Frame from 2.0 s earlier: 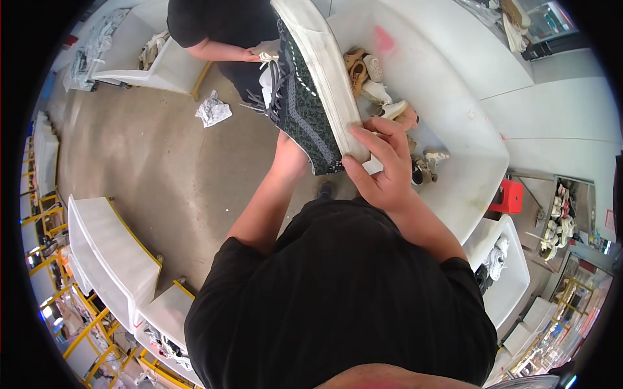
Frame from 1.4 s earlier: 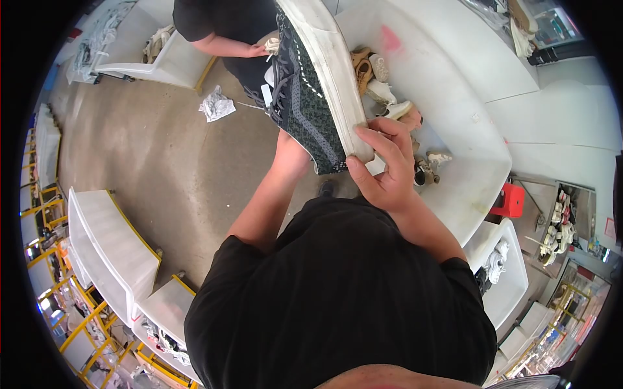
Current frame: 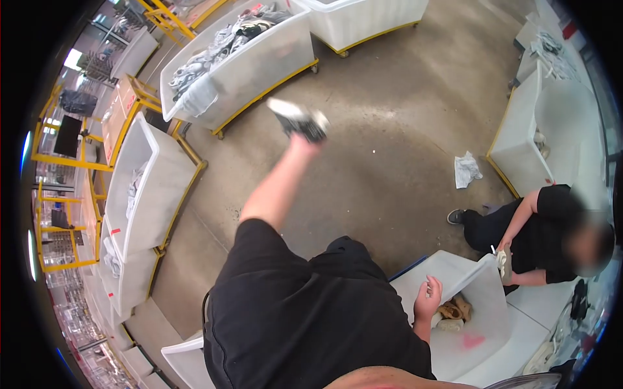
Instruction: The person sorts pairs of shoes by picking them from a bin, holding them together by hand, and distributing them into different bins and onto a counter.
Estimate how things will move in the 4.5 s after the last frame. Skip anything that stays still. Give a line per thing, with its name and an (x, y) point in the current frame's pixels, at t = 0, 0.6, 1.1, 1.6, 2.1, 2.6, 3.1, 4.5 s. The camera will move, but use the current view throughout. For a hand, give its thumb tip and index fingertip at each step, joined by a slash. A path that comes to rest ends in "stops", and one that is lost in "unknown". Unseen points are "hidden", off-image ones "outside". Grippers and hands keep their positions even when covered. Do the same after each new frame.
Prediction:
cream and gray chunky sneaker: (360, 356) (360, 356) (360, 356) (360, 356) (360, 356) (362, 352) (402, 352) (416, 371)
cream and gray chunky sneaker: (503, 265) (503, 265) (503, 265) (503, 265) (503, 265) (503, 265) (503, 265) (484, 289)
left hand: (300, 113)/(309, 112) (373, 157)/(370, 151) (432, 286)/(430, 282) (449, 316)/(452, 312) (446, 309)/(446, 304) (446, 307)/(443, 303) (445, 309)/(444, 306) (499, 335)/(516, 314)
right hand: (426, 284)/(428, 276) (427, 300)/(431, 294) (414, 337)/(419, 334) (352, 358)/(348, 355) (347, 341)/(345, 339) (370, 357)/(369, 355) (398, 353)/(401, 353) (431, 385)/(434, 377)

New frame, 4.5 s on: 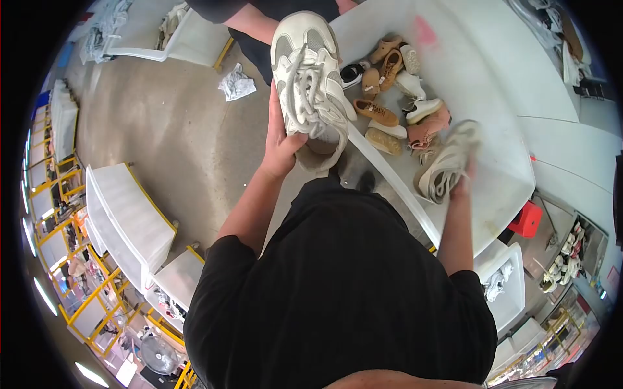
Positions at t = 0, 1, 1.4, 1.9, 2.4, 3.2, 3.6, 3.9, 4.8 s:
cream and gray chunky sneaker: (448, 162) (429, 200) (413, 197) (344, 149) (248, 100) (221, 100) (254, 139) (155, 60) hidden
cream and gray chunky sneaker: (310, 88) (340, 132) (328, 127) (288, 98) (247, 76) (227, 83) (250, 131) (169, 60) hidden
left hand: (304, 132)/(280, 80) (375, 290)/(333, 243) (351, 276)/(313, 240) (246, 212)/(195, 166) (198, 158)/(156, 116) (216, 129)/(207, 109) (239, 145)/(254, 139) (146, 84)/(161, 70) (362, 106)/(355, 98)
right hand: (468, 149)/(456, 141) (469, 231)/(457, 200) (455, 228)/(447, 197) (349, 184)/(347, 137) (208, 104)/(219, 65) (197, 122)/(199, 88) (283, 150)/(284, 138) (334, 172)/(333, 165) (413, 170)/(416, 165)

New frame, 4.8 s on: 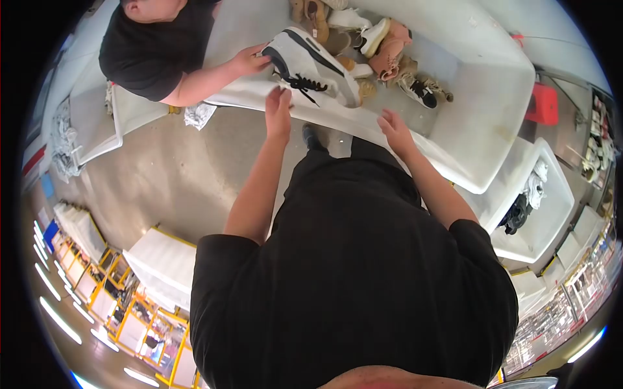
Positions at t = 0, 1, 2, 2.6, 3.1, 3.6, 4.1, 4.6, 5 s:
white and gray sneaker with black laces: (311, 66) (345, 113) (300, 101) (252, 134) (282, 107) (284, 98) (249, 121) (217, 153) (205, 190)
white and gray sneaker with black laces: (419, 90) (419, 90) (419, 90) (420, 87) (408, 83) (398, 81) (360, 122) (318, 148) (307, 141)
left hand: (287, 91)/(281, 85) (340, 117)/(327, 117) (298, 101)/(283, 98) (258, 121)/(239, 126) (280, 108)/(268, 110) (265, 107)/(269, 104) (215, 161)/(238, 135) (180, 190)/(199, 169) (185, 230)/(197, 198)
right hand: (378, 121)/(383, 111) (379, 126)/(373, 120) (399, 117)/(401, 119) (422, 99)/(426, 99) (414, 88)/(408, 90) (390, 123)/(385, 115) (344, 187)/(342, 170) (329, 218)/(324, 193) (321, 209)/(320, 189)

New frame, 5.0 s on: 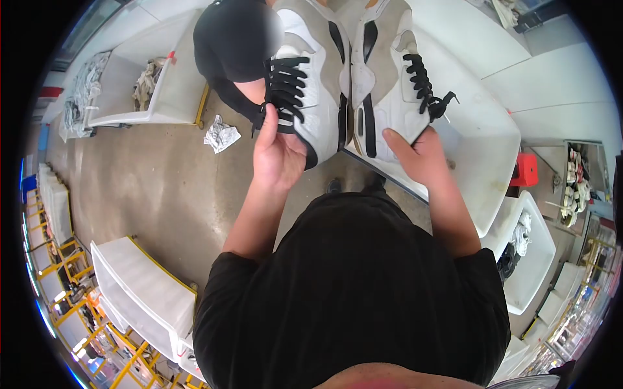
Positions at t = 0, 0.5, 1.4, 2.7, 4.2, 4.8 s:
white and gray sneaker with black laces: (307, 83) (252, 84) (234, 98) (180, 201) hidden hidden
white and gray sneaker with black laces: (389, 83) (326, 64) (289, 102) (187, 193) hidden hidden
left hand: (265, 105)/(292, 88) (306, 122)/(298, 111) (264, 141)/(254, 125) (190, 217)/(191, 203) (252, 230)/(248, 226) (340, 104)/(336, 102)
right hand: (390, 134)/(389, 122) (312, 136)/(324, 133) (282, 59)/(306, 26) (271, 141)/(273, 136) (340, 166)/(336, 159) (430, 179)/(430, 181)

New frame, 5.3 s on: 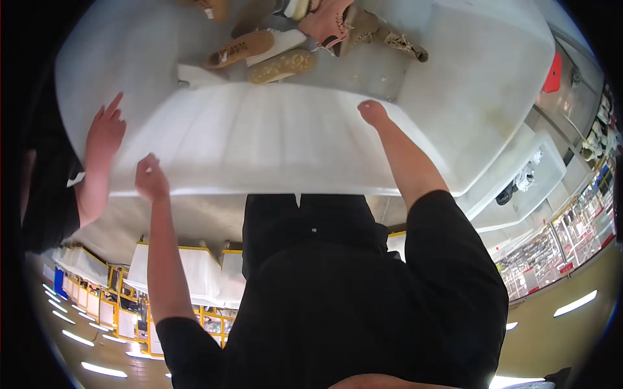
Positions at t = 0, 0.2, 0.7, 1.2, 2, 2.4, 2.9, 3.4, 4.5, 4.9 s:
all-white low-top sneaker: (279, 45) (279, 45) (279, 45) (276, 44) (283, 56) (236, 92) (214, 125) (157, 114) (157, 106) (166, 130)
all-white low-top sneaker: hidden hidden hidden hidden hidden hidden hidden outside (217, 50) (184, 214)
tan lace-up shoe: (240, 49) (240, 49) (240, 49) (240, 49) (240, 49) (240, 49) (240, 49) (251, 43) (252, 55) (252, 55)
left hand: (151, 154)/(152, 156) (151, 158)/(154, 156) (148, 160)/(153, 160) (150, 156)/(155, 157) (151, 156)/(153, 155) (152, 153)/(147, 146) (166, 175)/(155, 148) (161, 151)/(146, 152) (158, 149)/(144, 156) (169, 211)/(155, 219)
right hand: (357, 108)/(359, 106) (341, 65)/(344, 61) (318, 48)/(325, 49) (274, 46)/(279, 29) (284, 63)/(293, 51) (258, 103)/(238, 76) (232, 135)/(203, 120) (252, 30)/(258, 12) (249, 71)/(249, 67) (257, 178)/(227, 152)

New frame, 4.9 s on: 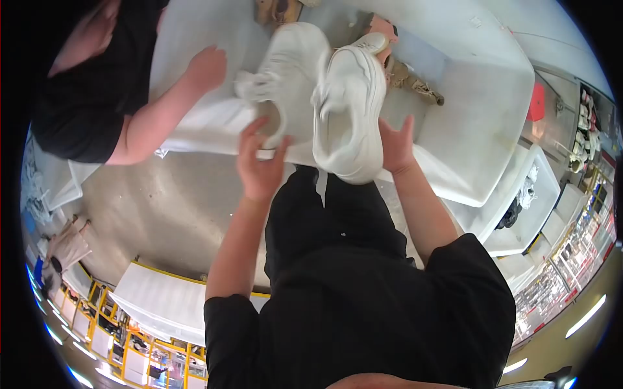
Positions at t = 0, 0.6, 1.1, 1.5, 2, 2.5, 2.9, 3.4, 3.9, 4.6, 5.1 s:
all-white low-top sneaker: (287, 83) (246, 174) (224, 161) (179, 225) (242, 291) outside hidden hidden hidden hidden hidden
all-white low-top sneaker: (349, 112) (302, 155) (269, 180) (190, 228) (221, 307) outside hidden hidden hidden hidden hidden
white sneaker with black heel and gum sole: (371, 44) (371, 44) (371, 44) (371, 44) (371, 44) (371, 44) (371, 44) (371, 44) (363, 50) (337, 81) (330, 83)
white sneaker with black heel and gum sole: (337, 57) (337, 57) (337, 57) (337, 57) (337, 57) (337, 57) (337, 57) (337, 57) (337, 57) (323, 70) (324, 74)
left hand: (286, 137)/(270, 137) (265, 217)/(258, 208) (267, 202)/(256, 187) (212, 240)/(210, 232) (223, 300)/(232, 285) (204, 388)/(202, 383) (211, 253)/(212, 247) (198, 113)/(196, 113) (198, 112)/(199, 118) (197, 112)/(201, 118) (203, 106)/(201, 112)
right hand: (396, 115)/(363, 102) (321, 139)/(302, 137) (291, 159)/(286, 149) (248, 196)/(247, 187) (257, 204)/(266, 193) (239, 209)/(245, 196) (322, 182)/(327, 167) (385, 140)/(387, 141) (349, 57)/(355, 57) (335, 94)/(336, 94) (333, 91)/(334, 97)

